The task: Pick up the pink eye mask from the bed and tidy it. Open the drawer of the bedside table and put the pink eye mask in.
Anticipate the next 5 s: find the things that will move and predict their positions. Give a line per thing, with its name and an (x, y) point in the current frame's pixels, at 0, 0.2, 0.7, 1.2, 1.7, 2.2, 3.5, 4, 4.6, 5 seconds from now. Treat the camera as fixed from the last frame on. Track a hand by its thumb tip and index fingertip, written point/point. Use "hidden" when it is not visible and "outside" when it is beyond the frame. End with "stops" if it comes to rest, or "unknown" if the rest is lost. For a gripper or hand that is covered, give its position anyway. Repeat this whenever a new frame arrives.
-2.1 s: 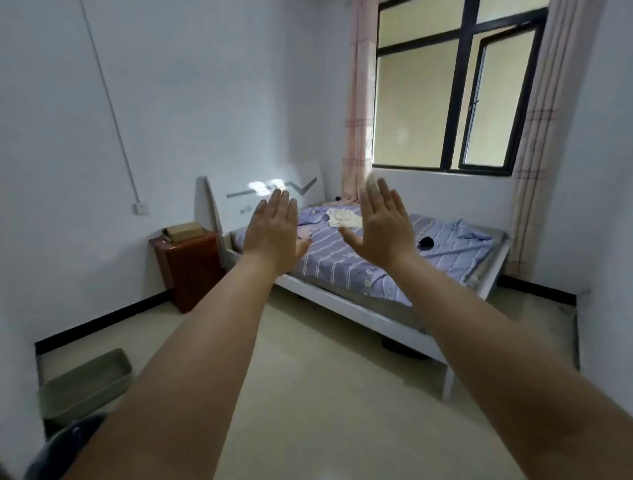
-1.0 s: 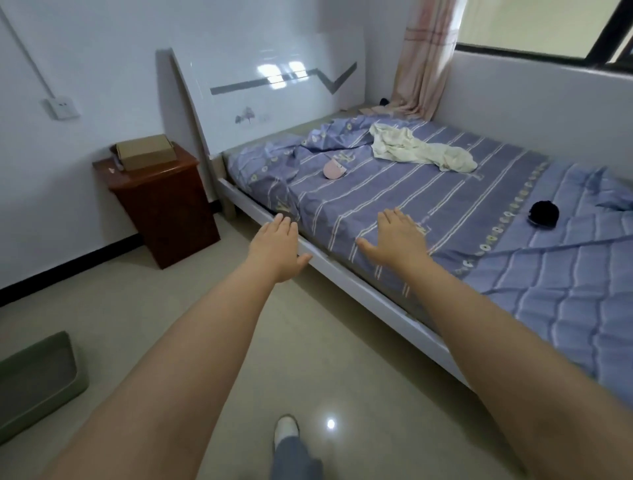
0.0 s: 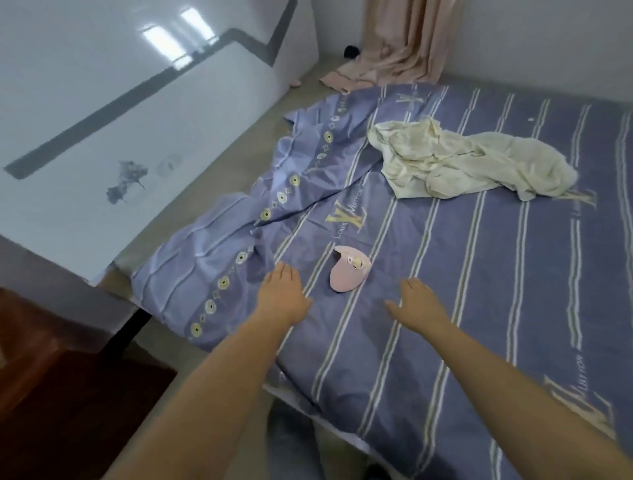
pink eye mask: (349, 269) (349, 269) (344, 267) (345, 245) (363, 116) outside (375, 56) (342, 79) (44, 297) outside
left hand: (311, 293)/(292, 262) (318, 266)/(309, 244) (334, 259)/(339, 256) (338, 229)/(336, 228) (356, 104)/(357, 103) (370, 12)/(360, 20) (378, 30)/(373, 29) (357, 45)/(351, 29) (28, 270)/(13, 270) outside
right hand: (386, 302)/(401, 287) (367, 281)/(381, 274) (355, 271)/(356, 258) (359, 244)/(362, 240) (383, 148)/(395, 129) outside (397, 34)/(393, 33) (369, 57)/(376, 32) (57, 261)/(33, 267) outside

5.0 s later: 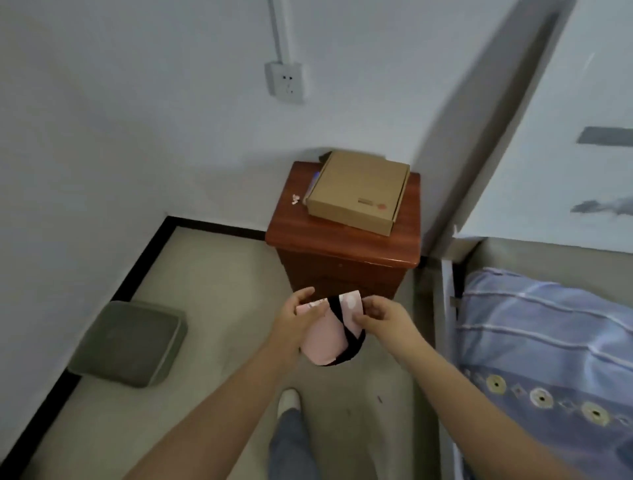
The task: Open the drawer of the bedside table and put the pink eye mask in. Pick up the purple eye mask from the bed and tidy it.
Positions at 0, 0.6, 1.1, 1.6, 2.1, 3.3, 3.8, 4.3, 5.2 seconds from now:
pink eye mask: (331, 329) (294, 268) (288, 298) (293, 302) (305, 277) hidden hidden hidden hidden
wooden bedside table drawer: (341, 270) (333, 264) (335, 285) (334, 293) (338, 299) hidden hidden hidden hidden
left hand: (325, 307)/(323, 297) (288, 267)/(289, 254) (281, 297)/(277, 292) (282, 298)/(284, 297) (295, 284)/(291, 267) unknown
right hand: (354, 318)/(352, 314) (381, 278)/(407, 268) (381, 308)/(397, 304) (363, 324)/(370, 318) (338, 315)/(342, 310) unknown

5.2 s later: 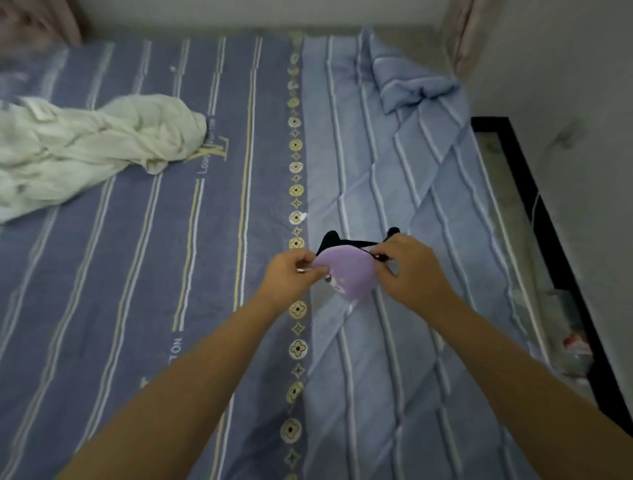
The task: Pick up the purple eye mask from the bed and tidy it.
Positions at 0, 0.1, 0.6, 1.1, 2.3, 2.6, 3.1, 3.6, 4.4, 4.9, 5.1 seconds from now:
purple eye mask with black backing: (347, 270) (350, 261) (346, 66) hidden hidden hidden hidden hidden hidden hidden hidden
left hand: (326, 271)/(323, 272) (324, 256)/(317, 260) unknown
right hand: (375, 261)/(369, 256) (378, 257)/(389, 257) (437, 49)/outside unknown

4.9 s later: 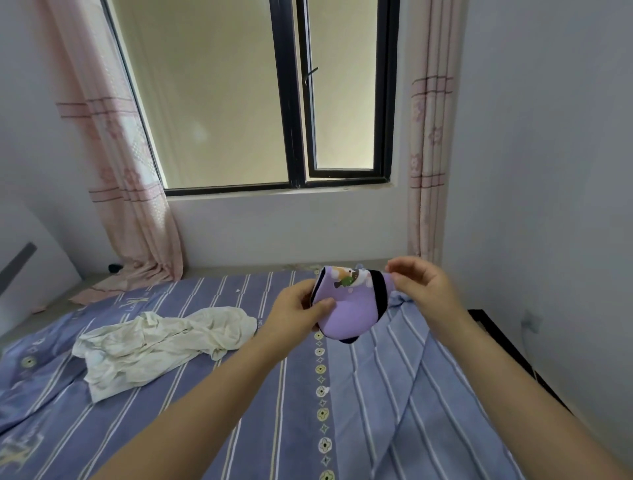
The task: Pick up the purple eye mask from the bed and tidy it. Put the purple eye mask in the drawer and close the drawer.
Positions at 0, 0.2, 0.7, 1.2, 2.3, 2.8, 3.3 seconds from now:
purple eye mask with black backing: (351, 302) (342, 297) (109, 430) hidden hidden hidden hidden
left hand: (329, 299)/(336, 300) (326, 293)/(333, 285) (78, 440)/(92, 416) unknown
right hand: (387, 276)/(382, 266) (360, 282)/(362, 272) (150, 389)/(132, 392) unknown

